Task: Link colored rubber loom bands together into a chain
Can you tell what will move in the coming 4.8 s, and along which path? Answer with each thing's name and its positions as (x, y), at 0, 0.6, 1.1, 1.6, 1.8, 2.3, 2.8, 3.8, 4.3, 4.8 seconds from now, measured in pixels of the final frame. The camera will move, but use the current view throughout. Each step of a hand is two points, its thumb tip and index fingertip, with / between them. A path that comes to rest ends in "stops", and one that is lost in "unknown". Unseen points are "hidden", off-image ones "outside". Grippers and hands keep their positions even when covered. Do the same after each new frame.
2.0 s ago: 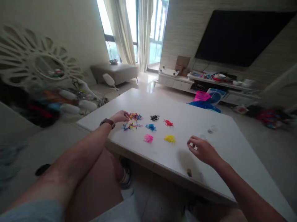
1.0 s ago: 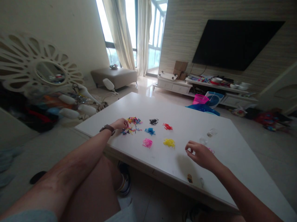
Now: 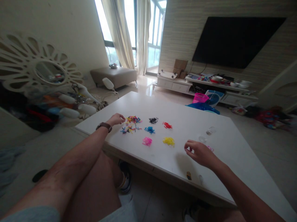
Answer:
left hand: (127, 122)/(125, 121) (125, 125)/(125, 124) (126, 126)/(126, 124) (127, 124)/(127, 123) (131, 124)/(131, 123) (135, 124)/(136, 124) (134, 127)/(138, 127) (151, 128)/(151, 128) (170, 146)/(171, 145) (146, 124)/(148, 124)
right hand: (186, 149)/(187, 152) (186, 150)/(187, 154) (186, 151)/(187, 154) (186, 151)/(187, 155) (186, 151)/(187, 155) (186, 152)/(187, 156) (186, 153)/(187, 157) (182, 150)/(182, 152) (173, 146)/(170, 148) (178, 144)/(176, 147)

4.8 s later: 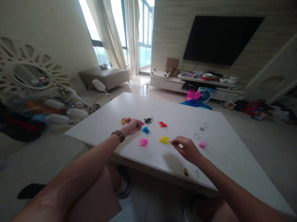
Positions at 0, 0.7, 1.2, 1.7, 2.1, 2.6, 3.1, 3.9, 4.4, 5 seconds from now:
blue rubber loom band: hidden hidden (171, 141) (171, 142) (171, 140) (164, 133) hidden hidden hidden hidden
left hand: (141, 125)/(143, 126) (140, 126)/(140, 125) (170, 143)/(171, 141) (168, 141)/(168, 142) (166, 138)/(165, 139) (161, 133)/(160, 134) (144, 129)/(144, 129) (170, 143)/(174, 142) (173, 147)/(175, 144) (155, 125)/(153, 121)
right hand: (173, 143)/(171, 146) (175, 143)/(173, 144) (173, 143)/(172, 143) (174, 143)/(173, 143) (177, 140)/(176, 142) (177, 139)/(177, 141) (180, 141)/(178, 143) (172, 146)/(171, 147) (172, 146)/(171, 148) (172, 141)/(171, 142)

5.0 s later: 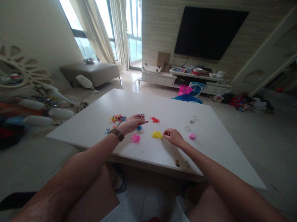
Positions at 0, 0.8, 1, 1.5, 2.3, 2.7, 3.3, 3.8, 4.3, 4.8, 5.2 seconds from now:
black rubber loom band: hidden hidden hidden hidden hidden hidden hidden hidden (150, 135) (157, 140) (158, 139)
left hand: (146, 121)/(144, 117) (140, 111)/(137, 110) (134, 110)/(131, 108) (117, 124)/(116, 123) (109, 132)/(109, 131) (107, 130)/(107, 129) (108, 132)/(109, 129) (112, 129)/(111, 128) (150, 136)/(151, 135) (158, 140)/(157, 139) (155, 141)/(156, 138)
right hand: (164, 135)/(163, 136) (170, 135)/(168, 133) (171, 136)/(168, 134) (174, 139)/(172, 139) (167, 140)/(167, 141) (168, 140)/(168, 142) (168, 141)/(168, 143) (168, 141)/(168, 143) (158, 139)/(158, 139) (159, 142)/(157, 143) (162, 138)/(161, 140)

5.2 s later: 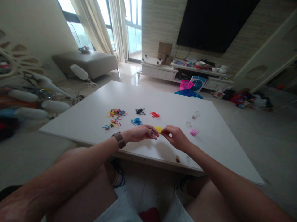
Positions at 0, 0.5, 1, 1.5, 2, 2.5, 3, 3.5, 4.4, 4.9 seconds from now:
black rubber loom band: (158, 134) (159, 133) (160, 125) (155, 121) hidden hidden hidden hidden hidden hidden
left hand: (155, 137)/(157, 133) (159, 135)/(158, 136) (153, 128)/(152, 128) (154, 122)/(153, 123) (141, 110)/(138, 110) (146, 114)/(148, 110) (161, 128)/(163, 124) (164, 131)/(166, 128) (163, 131)/(165, 127) (164, 129)/(163, 129)
right hand: (163, 134)/(161, 136) (163, 134)/(162, 136) (169, 126)/(169, 128) (164, 129)/(164, 129) (167, 131)/(166, 132) (169, 133)/(168, 133) (167, 131)/(166, 131) (164, 133)/(162, 132) (165, 131)/(163, 133) (166, 130)/(165, 132)

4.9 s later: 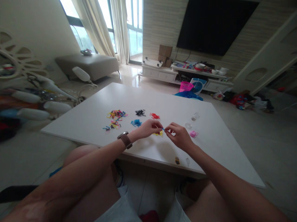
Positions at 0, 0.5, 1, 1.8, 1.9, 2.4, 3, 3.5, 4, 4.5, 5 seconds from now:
blue rubber loom band: (163, 129) (164, 128) (164, 125) (163, 124) (159, 120) hidden hidden hidden hidden hidden hidden
left hand: (164, 131)/(163, 130) (165, 128)/(161, 129) (161, 123)/(158, 124) (161, 123)/(158, 124) (159, 120)/(156, 121) (135, 120)/(135, 121) (128, 115)/(128, 115) (117, 122)/(116, 120) (116, 122)/(115, 121) (117, 119)/(115, 119) (117, 119)/(115, 119)
right hand: (166, 131)/(165, 133) (167, 131)/(166, 132) (168, 127)/(168, 129) (168, 126)/(169, 128) (167, 126)/(168, 128) (169, 131)/(167, 131) (170, 131)/(168, 132) (169, 132)/(168, 134) stops

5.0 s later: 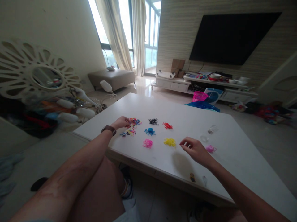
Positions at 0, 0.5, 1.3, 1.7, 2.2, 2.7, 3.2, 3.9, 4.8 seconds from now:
red rubber loom band: hidden hidden hidden hidden hidden hidden hidden (173, 141) (183, 135)
left hand: (133, 126)/(131, 126) (133, 125)/(132, 126) (135, 128)/(135, 129) (148, 126)/(146, 127) (170, 143)/(167, 141) (173, 148)/(172, 146) (167, 144)/(168, 141) (171, 142)/(170, 143) (172, 134)/(172, 137)
right hand: (182, 145)/(181, 147) (182, 146)/(180, 148) (183, 146)/(181, 148) (182, 146)/(181, 148) (174, 146)/(174, 146) (172, 146)/(172, 149) (176, 143)/(176, 145) (175, 143)/(175, 145) (185, 137)/(186, 139)

